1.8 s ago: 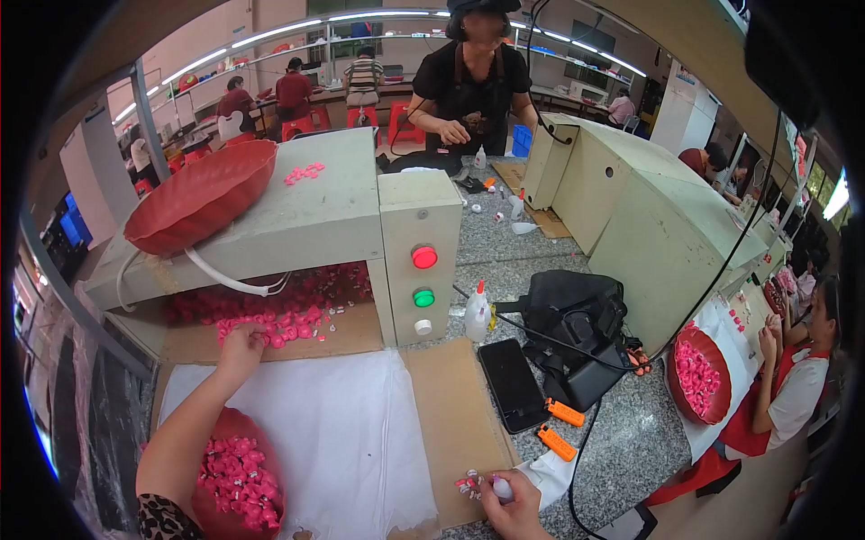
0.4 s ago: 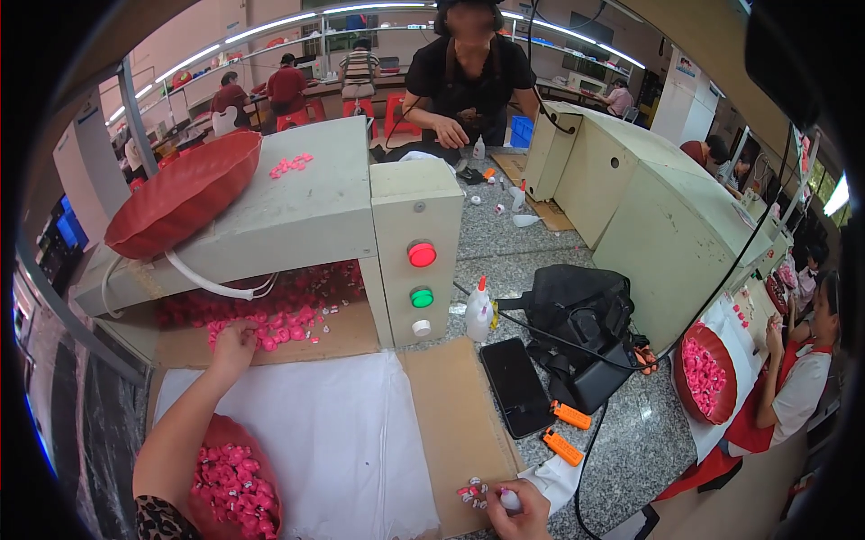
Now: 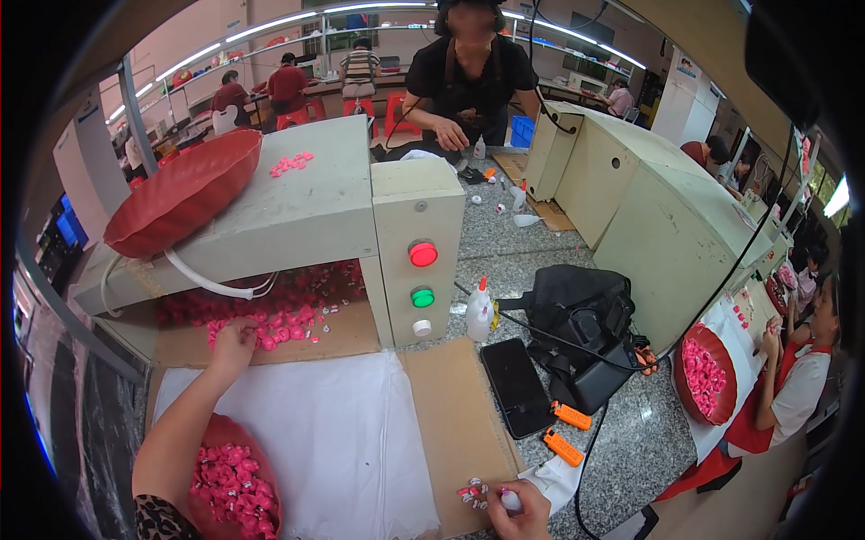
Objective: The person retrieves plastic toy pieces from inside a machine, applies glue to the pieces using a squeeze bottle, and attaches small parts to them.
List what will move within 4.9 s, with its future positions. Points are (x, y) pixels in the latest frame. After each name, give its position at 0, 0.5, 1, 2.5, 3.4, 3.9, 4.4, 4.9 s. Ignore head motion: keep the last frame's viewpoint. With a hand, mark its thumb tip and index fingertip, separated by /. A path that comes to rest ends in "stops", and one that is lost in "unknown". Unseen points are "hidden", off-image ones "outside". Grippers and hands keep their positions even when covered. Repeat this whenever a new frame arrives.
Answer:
small glue squeeze bottle with purple nozzle: (510, 499) (506, 499) (499, 499) (526, 497) (532, 499) (537, 498) (534, 497) (545, 484)
left hand: (251, 339)/(254, 328) (245, 337)/(251, 326) (238, 324)/(243, 316) (314, 256)/(308, 244) (360, 258)/(356, 229) (338, 253)/(335, 236) (305, 265)/(303, 256) (375, 505)/(377, 500)
right hand: (495, 501)/(501, 493) (493, 500)/(495, 492) (482, 505)/(489, 488) (507, 495)/(515, 484) (512, 497)/(517, 488) (517, 497)/(521, 489) (515, 495)/(520, 489) (525, 482)/(529, 476)

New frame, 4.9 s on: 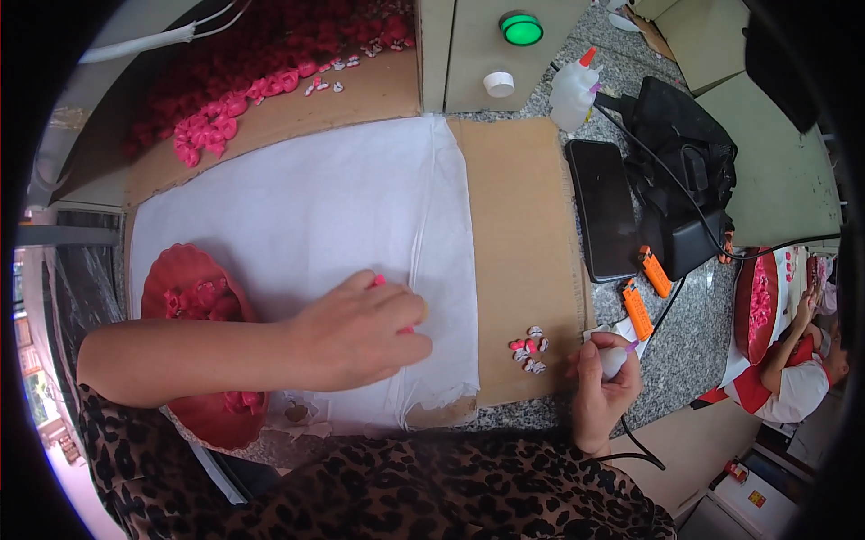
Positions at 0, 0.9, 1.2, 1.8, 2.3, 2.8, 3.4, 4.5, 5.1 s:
small glue squeeze bottle with purple nozzle: (612, 360) (606, 365) (604, 362) (605, 370) (600, 368) (594, 367) (576, 364) (567, 352) (558, 312)
handful of pink plastic toy pieces: (392, 300) (378, 333) stops
pink plastic toy piece: hidden hidden hidden hidden hidden hidden hidden (356, 193) (391, 320)
left hand: (396, 357)/(400, 351) (385, 44)/(390, 14) (384, 43)/(388, 12) outside (372, 1)/outside (379, 34)/(384, 22) (351, 22)/(354, 14) (359, 216)/(359, 194) (403, 354)/(409, 339)

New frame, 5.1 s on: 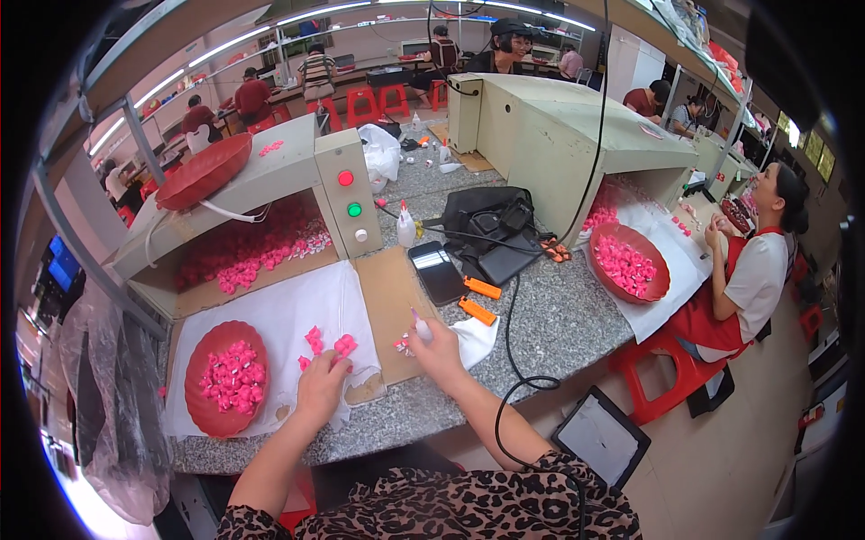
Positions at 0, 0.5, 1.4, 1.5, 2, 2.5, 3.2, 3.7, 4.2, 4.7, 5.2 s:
small glue squeeze bottle with purple nozzle: (422, 329) (436, 310) (396, 364) (395, 366) (382, 362) (411, 353) (419, 366) (410, 372) (404, 381) stops
pink plastic toy piece: (337, 358) (333, 362) (327, 369) (328, 370) (355, 377) (353, 371) (360, 374) stops
left hand: (347, 381)/(349, 369) (340, 382)/(320, 370) (333, 379)/(325, 374) (335, 379)/(327, 376) (351, 377)/(356, 376) (365, 379)/(357, 365) (371, 385)/(363, 371) stops
right hand: (413, 335)/(416, 331) (420, 319)/(432, 308) (394, 369)/(395, 363) (394, 369)/(394, 363) (390, 362)/(380, 356) (418, 354)/(412, 346) (429, 354)/(423, 355) (408, 367)/(413, 360) (397, 383)/(406, 372) stops

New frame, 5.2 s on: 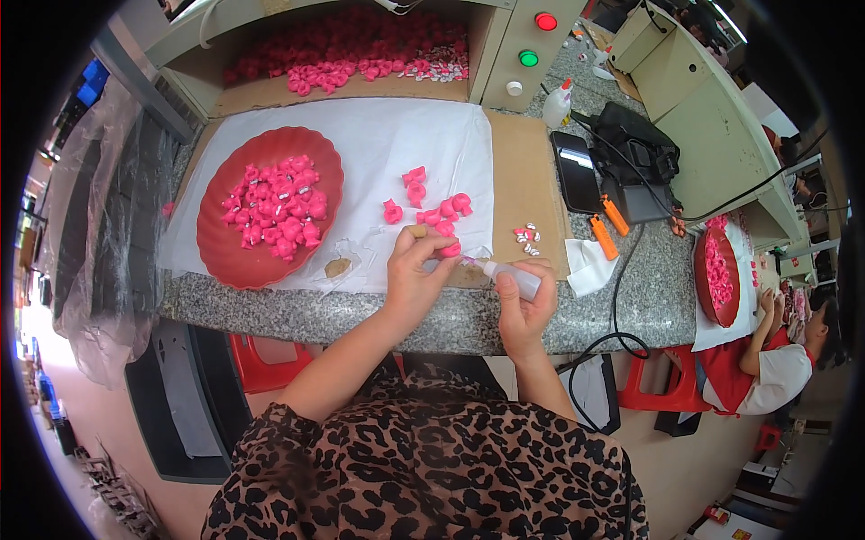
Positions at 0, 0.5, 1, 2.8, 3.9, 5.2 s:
small glue squeeze bottle with purple nozzle: (514, 278) (514, 278) (517, 274) (521, 263) (518, 269) (530, 258)
right hand: (502, 279)/(517, 270) (504, 277)/(519, 270) (508, 274)/(522, 268) (513, 259)/(522, 253) (506, 268)/(519, 263) (525, 257)/(531, 253)

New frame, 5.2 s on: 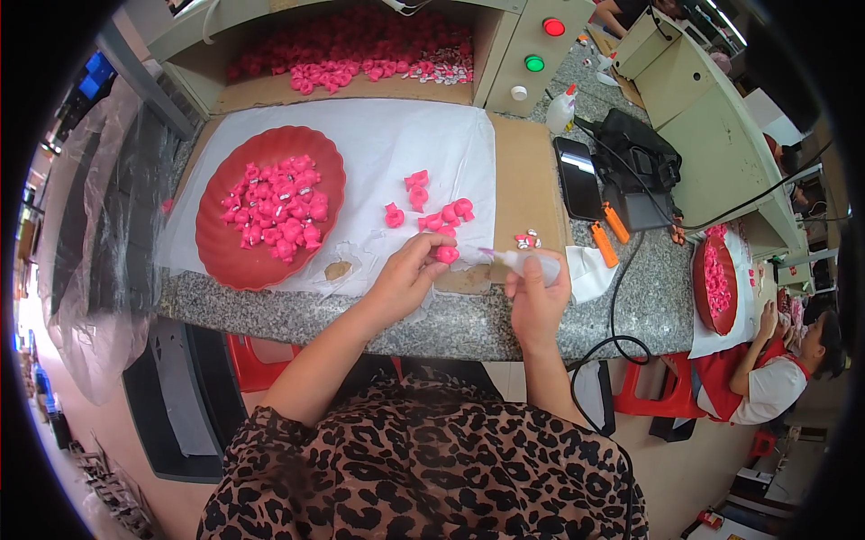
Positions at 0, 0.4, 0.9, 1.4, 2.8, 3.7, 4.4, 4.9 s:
small glue squeeze bottle with purple nozzle: (530, 265) (569, 270) (551, 260) (543, 266) (502, 273) (495, 285) (503, 283) (493, 290)
pink plastic toy piece: (445, 254) (442, 255) (453, 258) (458, 266) (462, 271) (468, 269) stops
tiny white and pink toy part: hidden (531, 256) (531, 256) (516, 258) (472, 271) (475, 276) hidden hidden
left hand: (443, 268)/(450, 246) (446, 271)/(445, 249) (459, 272)/(456, 257) (460, 276)/(461, 257) (464, 279)/(468, 265) (478, 275)/(490, 274) stops
right hand: (525, 263)/(531, 259) (567, 267)/(581, 255) (537, 259)/(547, 266) (521, 263)/(522, 261) (482, 270)/(478, 268) (485, 272)/(474, 272) (491, 268)/(477, 274) (490, 266)/(476, 273)

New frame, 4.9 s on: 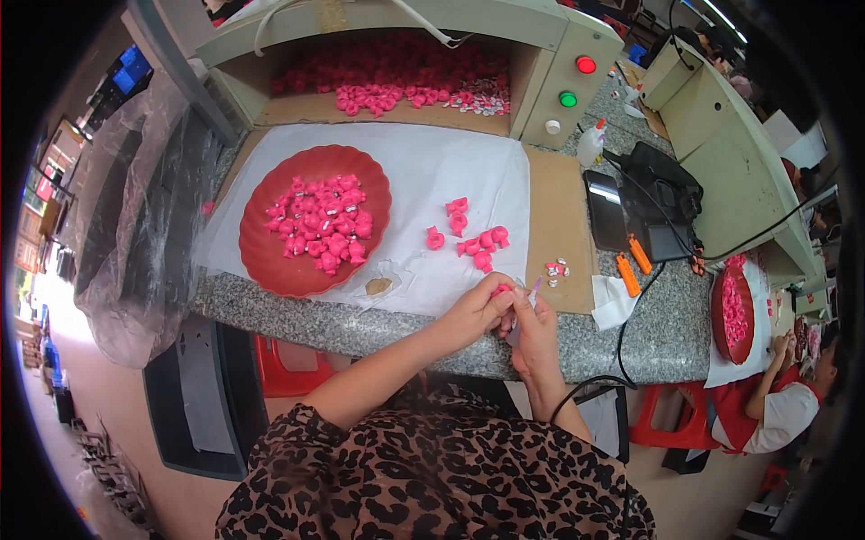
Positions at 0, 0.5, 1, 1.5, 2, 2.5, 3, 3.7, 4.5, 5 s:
small glue squeeze bottle with purple nozzle: (523, 313) (522, 325) (526, 315) (536, 309) (550, 293) (554, 305) (539, 311) (540, 312) (555, 303) (549, 303)
pink plastic toy piece: (503, 290) (495, 291) (413, 246) hidden hidden hidden hidden hidden hidden hidden
pink plastic toy piece: (482, 262) (482, 262) (482, 262) (481, 257) (488, 277) (483, 276) (483, 279) (483, 279) (483, 273) (483, 283)
left hand: (515, 296)/(518, 301) (497, 298)/(508, 298) (400, 244)/(425, 237) (490, 269)/(479, 248) (488, 290)/(489, 269) (491, 292)/(487, 274) (490, 291)/(486, 276) (488, 291)/(485, 277) (483, 290)/(486, 266) (475, 292)/(495, 273)
right hand: (522, 291)/(508, 296) (524, 289)/(508, 302) (537, 293)/(519, 291) (548, 294)/(533, 283) (552, 297)/(555, 284) (550, 303)/(557, 297) (528, 312)/(542, 305) (528, 311)/(544, 306) (552, 302)/(559, 298) (540, 301)/(550, 297)

